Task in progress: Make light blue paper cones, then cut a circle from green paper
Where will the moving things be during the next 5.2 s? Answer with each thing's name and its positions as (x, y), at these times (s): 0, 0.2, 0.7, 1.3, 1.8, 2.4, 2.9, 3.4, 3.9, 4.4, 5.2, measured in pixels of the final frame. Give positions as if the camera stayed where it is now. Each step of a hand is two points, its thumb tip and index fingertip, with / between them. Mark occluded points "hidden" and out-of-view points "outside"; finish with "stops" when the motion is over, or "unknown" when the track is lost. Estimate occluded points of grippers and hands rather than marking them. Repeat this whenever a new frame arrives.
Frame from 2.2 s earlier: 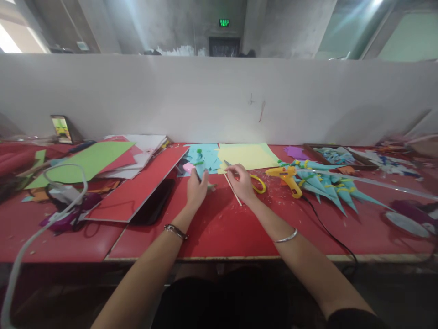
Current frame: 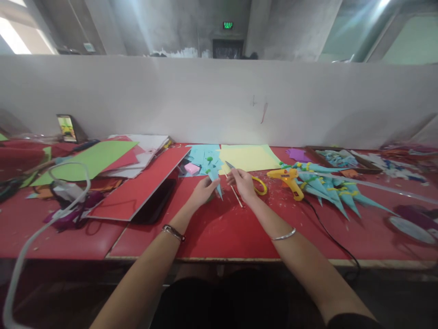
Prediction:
right hand: (232, 168)/(230, 175) (229, 170)/(231, 177) (230, 169)/(230, 175) (229, 171)/(229, 177) (231, 169)/(228, 172) (234, 167)/(234, 165) (222, 174)/(217, 173) (222, 175)/(215, 173) (222, 174)/(218, 175) (223, 175)/(219, 175) (224, 182)/(217, 178)

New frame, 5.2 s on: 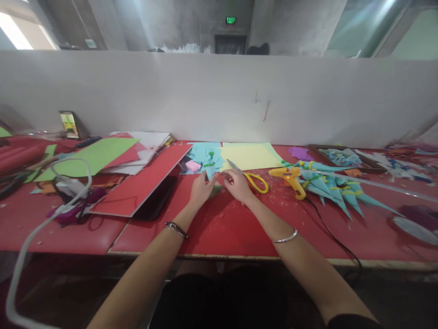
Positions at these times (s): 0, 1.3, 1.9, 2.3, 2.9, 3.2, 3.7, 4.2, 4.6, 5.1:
light blue paper cone with green trim: (210, 168) (212, 171) (215, 171) (219, 174) (221, 175) (221, 175) (222, 176) (222, 176) (221, 174) (218, 172)
left hand: (217, 174)/(214, 179) (217, 176)/(212, 184) (224, 178)/(218, 182) (231, 183)/(225, 187) (230, 184)/(226, 189) (230, 185)/(226, 190) (230, 185)/(226, 189) (231, 186)/(226, 189) (230, 183)/(226, 186) (227, 181)/(222, 185)
right hand: (225, 180)/(219, 176) (234, 168)/(234, 171) (236, 165)/(234, 166) (231, 166)/(233, 164) (229, 168)/(224, 166) (225, 171)/(222, 171) (226, 170)/(222, 170) (226, 170)/(224, 171) (236, 166)/(232, 167) (230, 186)/(227, 188)

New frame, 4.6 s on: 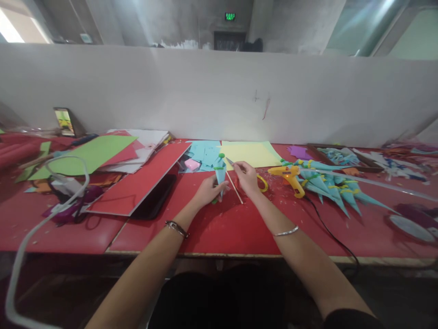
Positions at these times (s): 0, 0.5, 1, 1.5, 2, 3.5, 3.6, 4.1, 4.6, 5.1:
light blue paper cone with green trim: (220, 173) (218, 170) (217, 171) (218, 171) (218, 171) (211, 167) (211, 167) stops
right hand: (235, 165)/(232, 166) (229, 185)/(226, 187) (231, 179)/(227, 181) (233, 172)/(234, 175) (236, 167)/(237, 164) (222, 177)/(222, 177) (222, 176)/(221, 177) (228, 172)/(229, 171) (227, 173)/(226, 171) (231, 170)/(228, 169)

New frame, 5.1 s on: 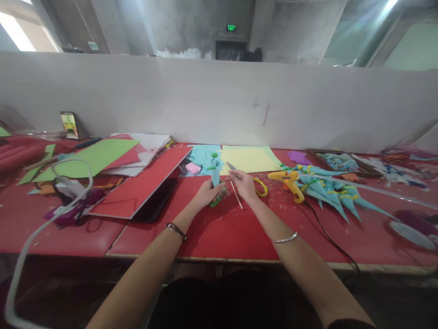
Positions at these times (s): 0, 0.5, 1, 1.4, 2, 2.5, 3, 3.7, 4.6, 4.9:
light blue paper cone with green trim: (215, 172) (219, 174) (220, 176) (220, 176) (221, 177) (209, 171) stops
left hand: (228, 184)/(220, 192) (228, 186)/(222, 193) (229, 188)/(225, 194) (229, 189)/(226, 194) (229, 190)/(228, 192) (224, 178)/(218, 189) stops
right hand: (231, 174)/(229, 173) (229, 170)/(225, 170) (226, 172)/(221, 172) (229, 171)/(222, 170) (226, 172)/(223, 173) (228, 174)/(226, 163) (222, 180)/(215, 177) (222, 180)/(220, 180) (226, 174)/(223, 178) (226, 174)/(223, 177)

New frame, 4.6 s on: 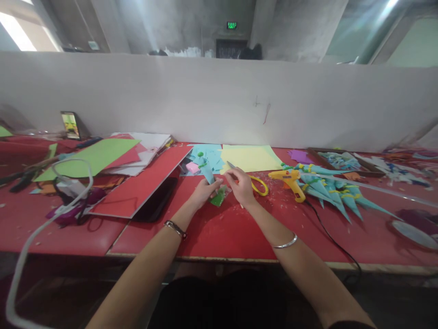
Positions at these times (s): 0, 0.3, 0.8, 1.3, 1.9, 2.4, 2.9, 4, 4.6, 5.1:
light blue paper cone with green trim: (207, 170) (206, 171) (206, 171) (207, 174) (214, 172) (219, 175) (220, 176) (220, 177) (221, 177) (203, 168)
left hand: (225, 180)/(218, 186) (224, 178)/(223, 188) (226, 179)/(223, 190) (229, 185)/(229, 184) (229, 183)/(225, 195) (232, 188)/(224, 198) (232, 190)/(225, 201) (233, 192)/(226, 201) (234, 192)/(226, 201) (219, 173)/(213, 188)
right hand: (226, 174)/(224, 178) (226, 174)/(223, 176) (232, 170)/(226, 170) (232, 171)/(228, 168) (232, 169)/(231, 171) (233, 168)/(230, 166) (228, 170)/(224, 171) (227, 172)/(224, 171) (228, 171)/(224, 171) (218, 180)/(216, 176)

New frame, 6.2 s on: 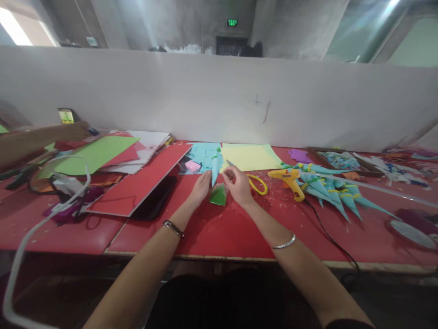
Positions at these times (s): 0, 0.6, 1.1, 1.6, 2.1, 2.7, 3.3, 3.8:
light blue paper cone with green trim: (216, 166) (225, 177) (226, 176) (224, 171) (230, 167) (225, 175) (221, 175) (221, 174)
left hand: (213, 172)/(216, 178) (220, 182)/(212, 193) (220, 185)/(216, 178) (217, 182)/(215, 182) (221, 180)/(220, 186) (227, 186)/(220, 189) stops
right hand: (224, 175)/(222, 174) (231, 171)/(228, 170) (232, 168)/(233, 169) (236, 167)/(236, 168) (249, 160)/(247, 161) (234, 166)/(233, 167) (234, 166)/(232, 166) (230, 170)/(225, 169)

